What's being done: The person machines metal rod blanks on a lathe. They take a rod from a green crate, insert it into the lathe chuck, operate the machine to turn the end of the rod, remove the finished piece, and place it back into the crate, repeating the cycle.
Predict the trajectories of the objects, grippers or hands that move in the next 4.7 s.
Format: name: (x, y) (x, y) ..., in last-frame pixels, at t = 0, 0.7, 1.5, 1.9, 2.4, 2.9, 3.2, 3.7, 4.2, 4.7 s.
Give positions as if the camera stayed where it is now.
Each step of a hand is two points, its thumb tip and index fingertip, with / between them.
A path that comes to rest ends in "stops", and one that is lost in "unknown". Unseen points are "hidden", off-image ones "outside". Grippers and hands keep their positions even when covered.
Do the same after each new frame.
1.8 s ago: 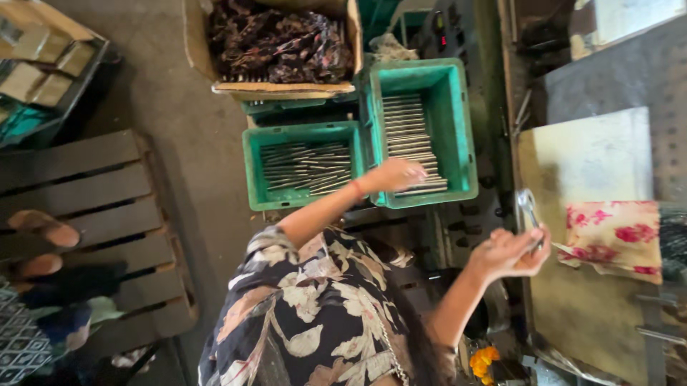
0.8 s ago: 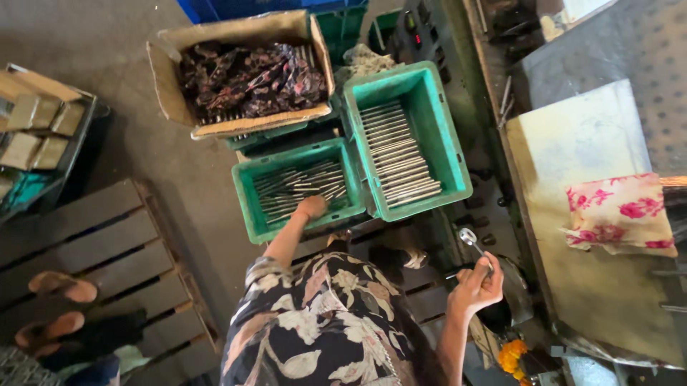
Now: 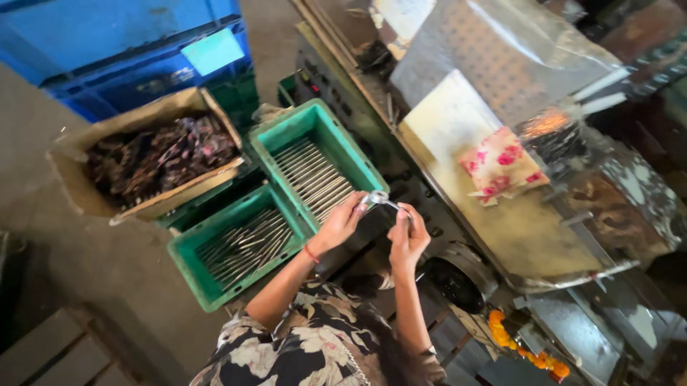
metal lathe dog clamp: (381, 199) (389, 231) (406, 221) (423, 227) (429, 229) (408, 232) (328, 190) (492, 159) hidden hidden
steel rod: (363, 205) (384, 232) (402, 220) (388, 249) (392, 257) (370, 260) (318, 225) (452, 184) (577, 145) (570, 141)
left hand: (364, 208)/(366, 195) (388, 240)/(390, 228) (422, 231)/(415, 223) (429, 232)/(426, 232) (442, 232)/(431, 232) (403, 224)/(397, 227) (336, 189)/(330, 192) (497, 175)/(495, 164) (603, 106)/(587, 109) (590, 103)/(579, 102)
right hand: (401, 213)/(401, 207) (407, 227)/(397, 240) (422, 242)/(425, 233) (422, 260)/(414, 262) (441, 250)/(425, 267) (406, 254)/(428, 269) (428, 260)/(440, 274) (605, 250)/(605, 262) outside outside

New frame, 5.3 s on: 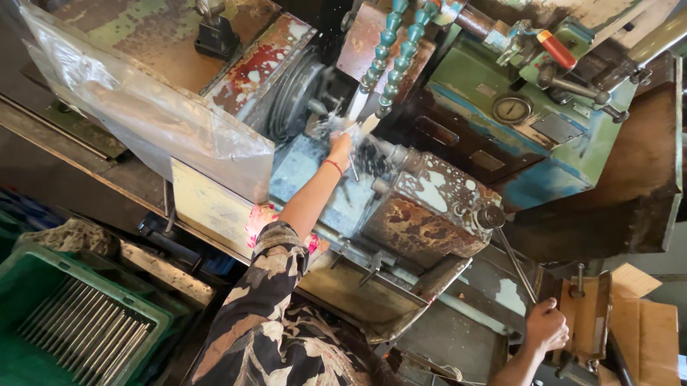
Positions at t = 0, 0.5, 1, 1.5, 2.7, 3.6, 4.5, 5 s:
metal lathe dog clamp: hidden (339, 135) (353, 113) (335, 122) (303, 118) hidden hidden hidden
metal lathe dog clamp: hidden (331, 119) hidden hidden (298, 172) (98, 310) outside outside
steel rod: (353, 167) (356, 154) (368, 134) (355, 136) (336, 139) hidden hidden hidden
steel rod: hidden (353, 134) (375, 141) (361, 144) (297, 207) (130, 317) outside (18, 356)
long metal tailstock lever: (517, 267) (511, 271) (518, 265) (516, 266) (508, 286) stops
small metal gauge: hidden hidden hidden hidden hidden hidden (116, 364) (270, 315)
left hand: (354, 123)/(352, 123) (355, 121)/(350, 115) (374, 113)/(364, 107) (360, 120)/(343, 112) (313, 181)/(308, 191) (83, 294)/(87, 275) (3, 368)/(4, 373) outside
right hand: (555, 290)/(546, 308) (547, 298)/(537, 314) (560, 292)/(550, 307) (562, 292)/(543, 313) (404, 361)/(398, 361) (220, 309)/(218, 311) (103, 366)/(119, 363) (279, 312)/(285, 316)

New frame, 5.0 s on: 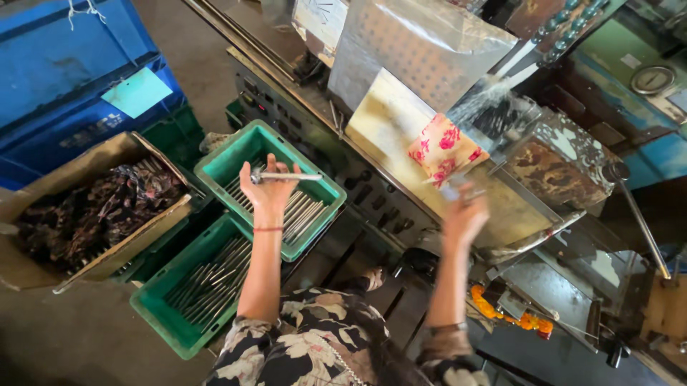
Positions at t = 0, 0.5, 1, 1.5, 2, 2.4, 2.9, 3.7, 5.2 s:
metal lathe dog clamp: (258, 176) (304, 174) (310, 204) (305, 183) (396, 190) (416, 224) (428, 239) (431, 236) (406, 236)
steel rod: (288, 176) (302, 177) (306, 205) (302, 185) (305, 207) hidden hidden hidden hidden
left hand: (257, 162)/(267, 169) (317, 176)/(310, 177) (324, 190)/(305, 202) (317, 171)/(314, 184) (313, 203)/(309, 200) (329, 205)/(327, 205) (322, 214)/(319, 194) (296, 214)/(299, 177) (286, 172)/(284, 175)
right hand: (466, 185)/(462, 195) (472, 179)/(469, 173) (338, 187)/(331, 199) (325, 180)/(325, 176) (418, 201)/(418, 201) (432, 236)/(432, 235) (442, 250)/(442, 248) (444, 246)/(443, 244) (417, 246)/(419, 243)

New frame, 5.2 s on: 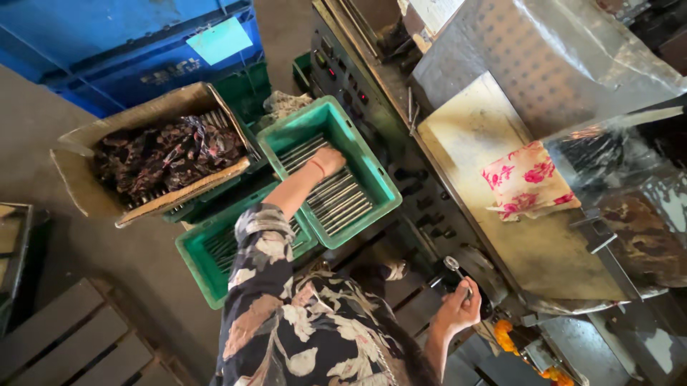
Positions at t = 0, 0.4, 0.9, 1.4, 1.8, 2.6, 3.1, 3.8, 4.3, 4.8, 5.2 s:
metal lathe dog clamp: (454, 266) (448, 259) (458, 266) (455, 270) (451, 273) (426, 248) (413, 257) (400, 234) (409, 226) (417, 233) (440, 230)
steel rod: hidden hidden hidden hidden hidden hidden hidden (339, 227) (397, 226) (411, 237) (411, 259)
left hand: (345, 161)/(342, 163) (350, 194)/(359, 185) (319, 160)/(316, 154) (333, 134)/(331, 137) (317, 135)/(317, 133) (278, 257)/(270, 261) (283, 251)/(280, 255) (344, 230)/(346, 225) (410, 238)/(411, 218) (431, 250)/(425, 237) (458, 244)/(449, 238)
right hand: (464, 282)/(466, 278) (459, 275)/(460, 270) (469, 283)/(471, 279) (465, 286)/(467, 283) (461, 289)/(464, 285) (440, 263)/(442, 258) (426, 271)/(428, 266) (415, 249)/(417, 242) (433, 247)/(432, 240) (443, 246)/(435, 255) (460, 247)/(465, 245)

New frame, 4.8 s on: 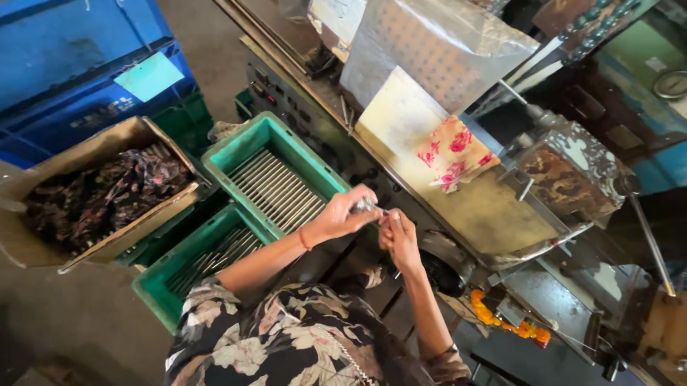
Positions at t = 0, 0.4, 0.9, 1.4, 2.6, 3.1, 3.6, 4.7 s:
metal lathe dog clamp: hidden hidden hidden hidden (511, 71) (506, 69) (506, 72) (497, 108)
metal lathe dog clamp: (367, 206) (386, 197) (413, 205) (441, 190) hidden (504, 80) (508, 73) hidden
steel rod: (513, 92) (513, 92) (513, 92) (513, 92) (513, 92) (508, 94) (505, 91) (477, 118)
steel rod: (360, 207) (366, 227) (411, 205) (422, 215) (519, 108) (516, 92) (530, 86) (553, 70)
long metal tailstock lever: (651, 242) (651, 242) (651, 242) (651, 242) (649, 231) (652, 228) (646, 232) (656, 245)
left hand: (379, 213)/(373, 204) (401, 203)/(394, 201) (432, 213)/(423, 206) (458, 197)/(450, 197) (534, 79)/(526, 74) (524, 77)/(511, 73) (525, 72)/(514, 70) (505, 114)/(496, 123)
right hand: (394, 215)/(390, 226) (407, 210)/(411, 207) (431, 230)/(426, 220) (459, 226)/(449, 236) (678, 257)/(664, 278) outside/(674, 272) (674, 261)/(660, 278) (521, 289)/(515, 295)

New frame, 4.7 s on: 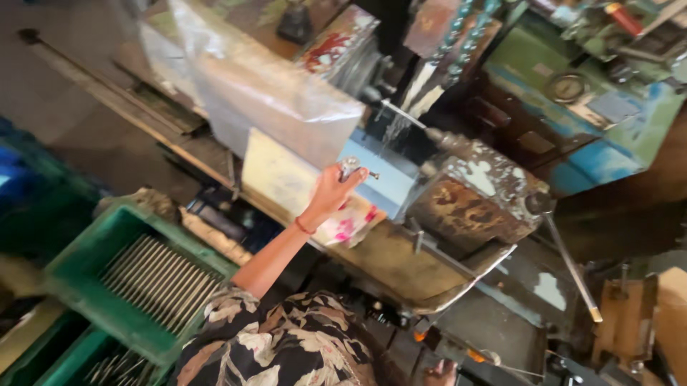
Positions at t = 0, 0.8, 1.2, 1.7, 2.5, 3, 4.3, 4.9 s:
metal lathe dog clamp: (352, 168) (161, 263) (131, 294) (179, 254) (268, 295) (273, 305) (251, 326) (237, 334)
steel rod: (347, 172) (168, 258) (146, 284) (196, 265) (126, 239) hidden hidden hidden
left hand: (365, 171)/(361, 181) (178, 249)/(172, 272) (150, 268)/(145, 292) (190, 277)/(190, 273) (112, 246)/(119, 244) (115, 249)/(123, 249) (146, 363)/(146, 370) (88, 371)/(92, 371)
right hand: (448, 335)/(442, 343) (207, 249)/(205, 260) (174, 273)/(170, 272) (212, 257)/(214, 255) (295, 310)/(296, 304) (296, 318)/(296, 312) (272, 335)/(276, 327) (259, 342)/(262, 333)

